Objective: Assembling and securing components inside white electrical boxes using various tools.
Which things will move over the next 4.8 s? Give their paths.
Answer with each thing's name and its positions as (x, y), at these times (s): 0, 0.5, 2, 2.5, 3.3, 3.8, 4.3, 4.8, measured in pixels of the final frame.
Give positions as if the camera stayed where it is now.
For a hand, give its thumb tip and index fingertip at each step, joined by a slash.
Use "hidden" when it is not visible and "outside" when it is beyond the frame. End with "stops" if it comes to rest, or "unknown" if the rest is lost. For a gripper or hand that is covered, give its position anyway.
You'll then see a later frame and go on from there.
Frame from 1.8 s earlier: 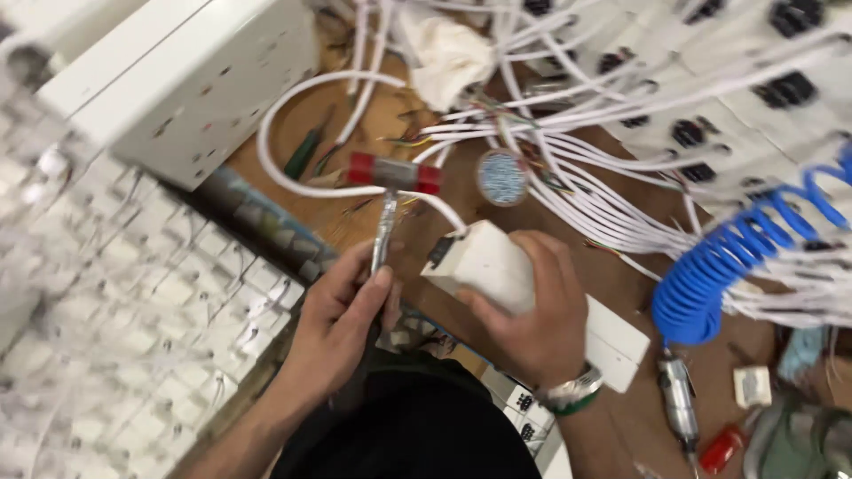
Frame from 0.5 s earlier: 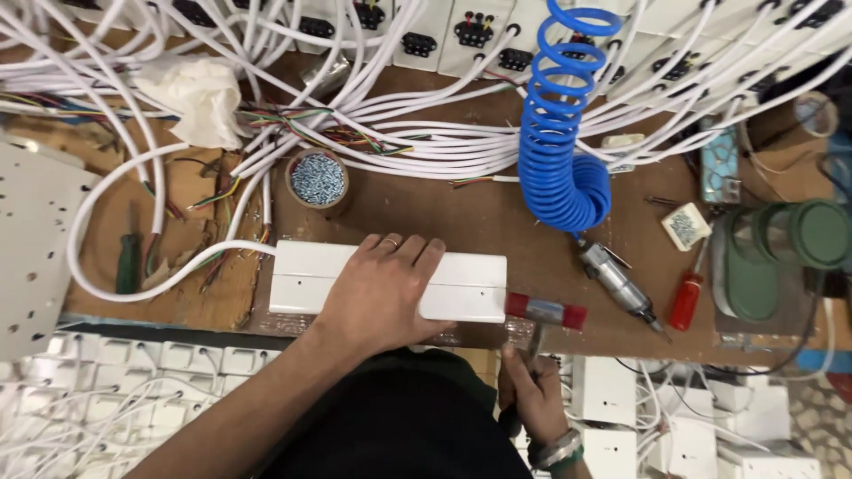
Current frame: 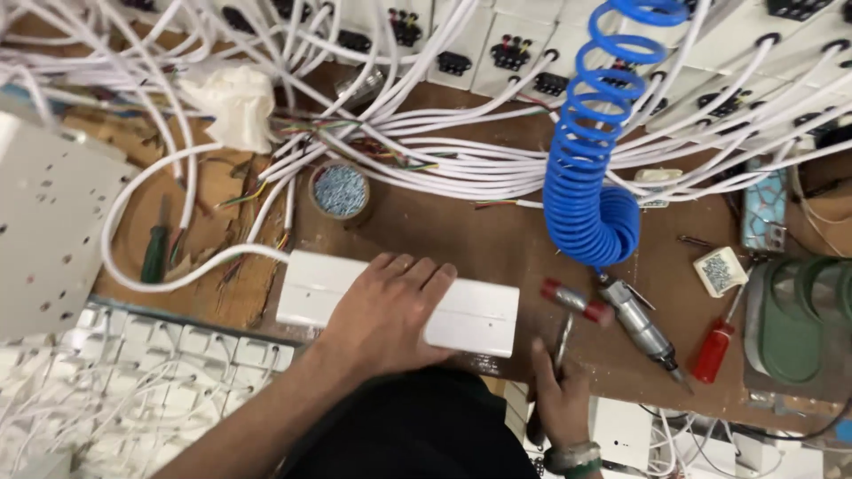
white electrical box with cable: (399, 303) (375, 307) (349, 315) (350, 310) (359, 311) (360, 300) stops
red-faced mallet: (560, 353) (508, 270) stops
small silver screw: hidden hidden hidden (467, 302) (457, 328) (469, 320) (463, 320) (455, 316)
left hand: (446, 347)/(440, 267) (435, 348)/(422, 271) (404, 359)/(410, 279) (415, 359)/(413, 280) (419, 358)/(416, 279) (418, 352)/(414, 273) stops
right hand: (532, 344)/(533, 376) (505, 244)/(509, 234) (308, 197)/(311, 189) (480, 306)/(479, 295) (474, 335)/(472, 319) (484, 332)/(491, 318) (480, 333)/(486, 318) (474, 330)/(476, 314)

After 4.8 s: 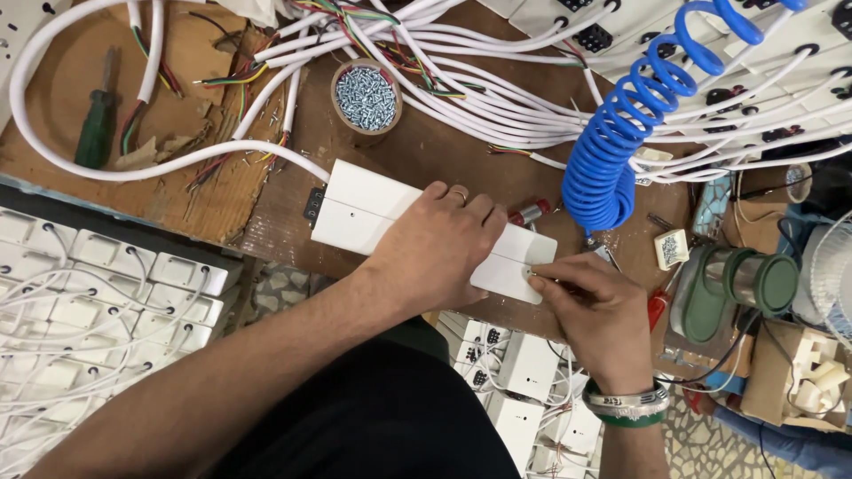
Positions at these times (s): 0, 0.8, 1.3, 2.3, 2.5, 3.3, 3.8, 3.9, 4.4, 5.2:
small silver screw: hidden hidden hidden hidden hidden hidden hidden hidden (385, 262) (348, 212)
left hand: (470, 296)/(485, 212) (470, 295)/(487, 211) (473, 293)/(489, 208) (483, 295)/(511, 215) (482, 297)/(511, 217) (347, 99)/(333, 90) (360, 97)/(356, 76) (372, 96)/(366, 81) (355, 276)/(374, 276) (369, 247)/(331, 164)
right hand: (535, 285)/(538, 269) (535, 283)/(538, 266) (531, 273)/(540, 266) (538, 280)/(545, 278) (536, 280)/(545, 283) (542, 276)/(573, 262) (549, 275)/(579, 264) (544, 270)/(573, 256) (380, 283)/(376, 257) (339, 227)/(338, 209)

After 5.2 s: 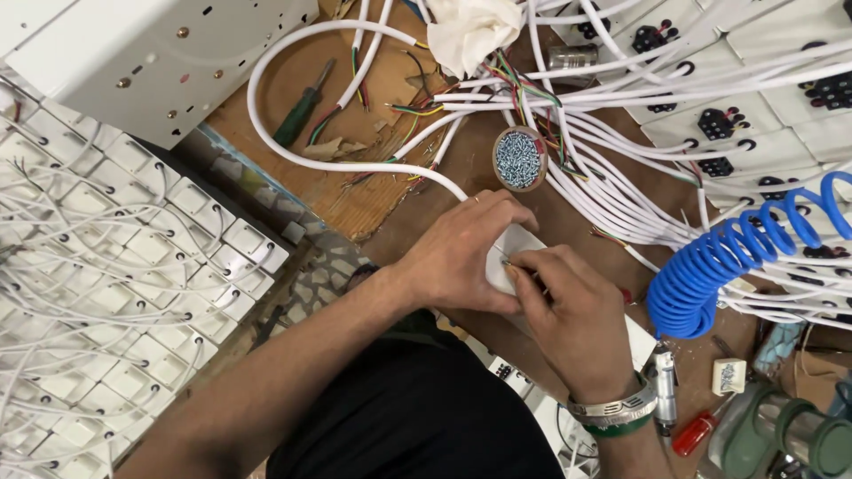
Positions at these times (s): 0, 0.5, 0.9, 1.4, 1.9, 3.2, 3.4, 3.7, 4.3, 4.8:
white electrical box with cable: (552, 295) (553, 289) (553, 286) (558, 286) (559, 299) (514, 280) (514, 275) (505, 276) stops
silver pneumatic screwdriver: (664, 389) (664, 389) (664, 389) (664, 389) (664, 389) outside outside (795, 425) (773, 412) (767, 408)
blue coiled air hose: (719, 266) (719, 266) (719, 266) (719, 266) (719, 266) outside outside outside outside outside
small silver screw: (506, 262) (506, 255) (510, 256) hidden hidden (460, 226) stops
left hand: (522, 299)/(532, 223) (524, 283)/(524, 225) (525, 288)/(524, 223) (531, 285)/(536, 223) (535, 282)/(546, 222) (596, 371)/(604, 358) (584, 368)/(600, 356) (583, 360)/(592, 352) (584, 357)/(593, 349) (577, 374)/(606, 334)
right hand: (514, 274)/(520, 260) (511, 268)/(515, 254) (515, 268)/(519, 248) (525, 264)/(526, 253) (532, 266)/(549, 261) outside (785, 466)/(792, 431) (716, 369)/(743, 357) (684, 368)/(710, 344) (653, 372)/(678, 349)

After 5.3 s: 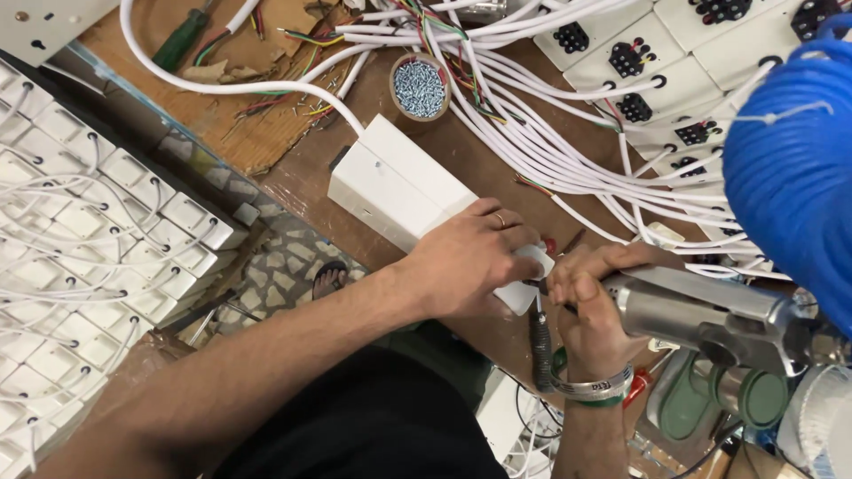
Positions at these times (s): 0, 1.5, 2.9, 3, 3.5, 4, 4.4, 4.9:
silver pneumatic screwdriver: (686, 313) (673, 305) (674, 306) (675, 304) (667, 334) (720, 337) (581, 173) (457, 141)
blue coiled air hose: (796, 166) (770, 139) (755, 155) (758, 157) (756, 229) (793, 184) (738, 86) outside
left hand: (501, 320)/(532, 273) (506, 314)/(530, 272) (508, 316)/(535, 275) (508, 315)/(536, 271) (446, 100)/(442, 99) (462, 110)/(463, 96) (370, 191)/(371, 170) (359, 189)/(360, 168)
right hand: (576, 280)/(613, 259) (570, 265)/(609, 256) (573, 268)/(600, 256) (576, 269)/(603, 255) (572, 290)/(609, 272) (638, 286)/(681, 266) (478, 153)/(529, 81) (363, 132)/(390, 92)

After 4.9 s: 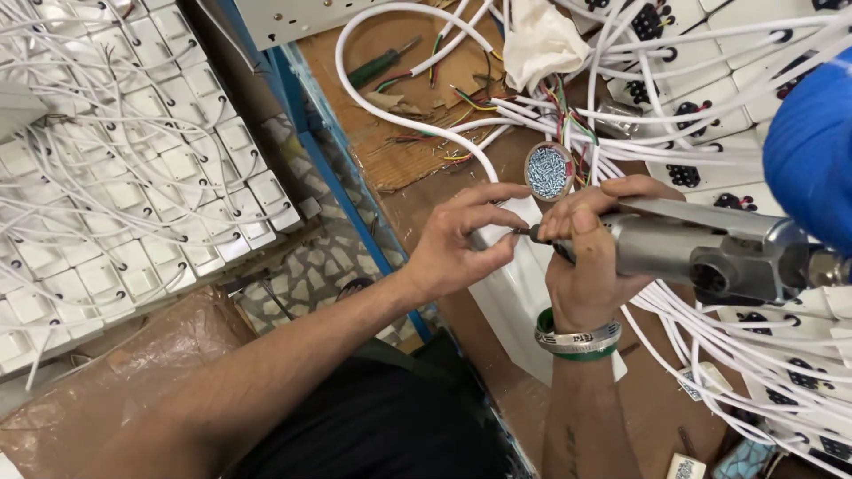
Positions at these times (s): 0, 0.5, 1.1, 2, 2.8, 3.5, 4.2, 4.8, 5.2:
white electrical box with cable: (539, 293) (539, 293) (539, 293) (539, 293) (539, 293) (539, 293) (521, 286) (506, 341) (450, 343)
silver pneumatic screwdriver: (679, 247) (661, 233) (627, 225) (611, 224) (591, 226) (608, 223) outside (660, 465) (660, 465)
blue coiled air hose: (812, 146) (801, 183) (754, 156) (718, 153) hidden hidden (828, 411) (788, 364) (788, 364)
left hand: (510, 244)/(521, 229) (511, 241)/(520, 229) (506, 233)/(512, 222) (497, 228)/(505, 216) (496, 233)/(500, 220) (503, 231)/(508, 218) (535, 192)/(530, 196) (509, 248)/(507, 249) (426, 244)/(410, 260)
right hand: (582, 210)/(612, 191) (554, 217)/(590, 197) (545, 198)/(584, 181) (539, 198)/(585, 181) (539, 196)/(585, 185) (549, 194)/(596, 179) (613, 456)/(635, 470) (595, 421)/(588, 416) (552, 395)/(510, 375)

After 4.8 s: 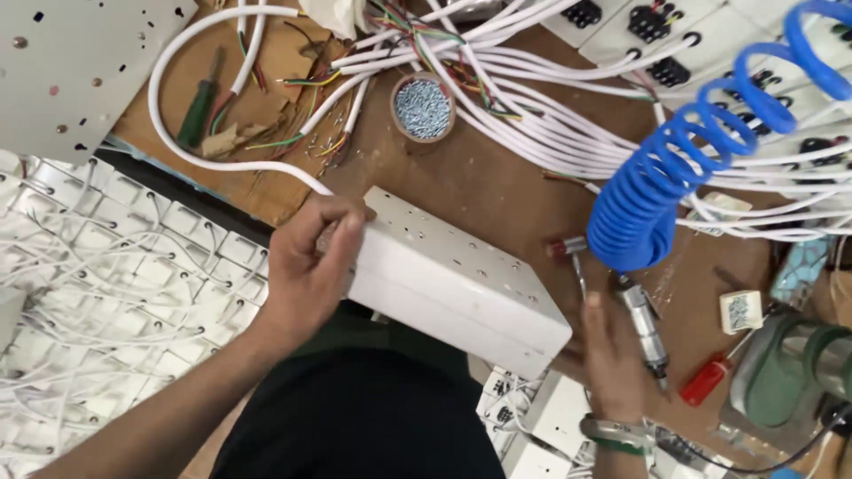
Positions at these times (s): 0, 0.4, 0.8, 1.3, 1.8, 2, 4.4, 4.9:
white electrical box with cable: (453, 286) (433, 297) (469, 272) (458, 271) (459, 268) (455, 268) outside (596, 429)
left hand: (357, 222)/(362, 220) (315, 247)/(327, 263) (359, 286)/(362, 187) (309, 201)/(284, 136) (326, 161)/(367, 187) (309, 158)/(354, 182) unknown
right hand: (594, 303)/(598, 293) (535, 303)/(496, 299) (494, 334)/(545, 277) (613, 328)/(579, 270) (618, 326)/(556, 274) (613, 319)/(551, 273) outside outside

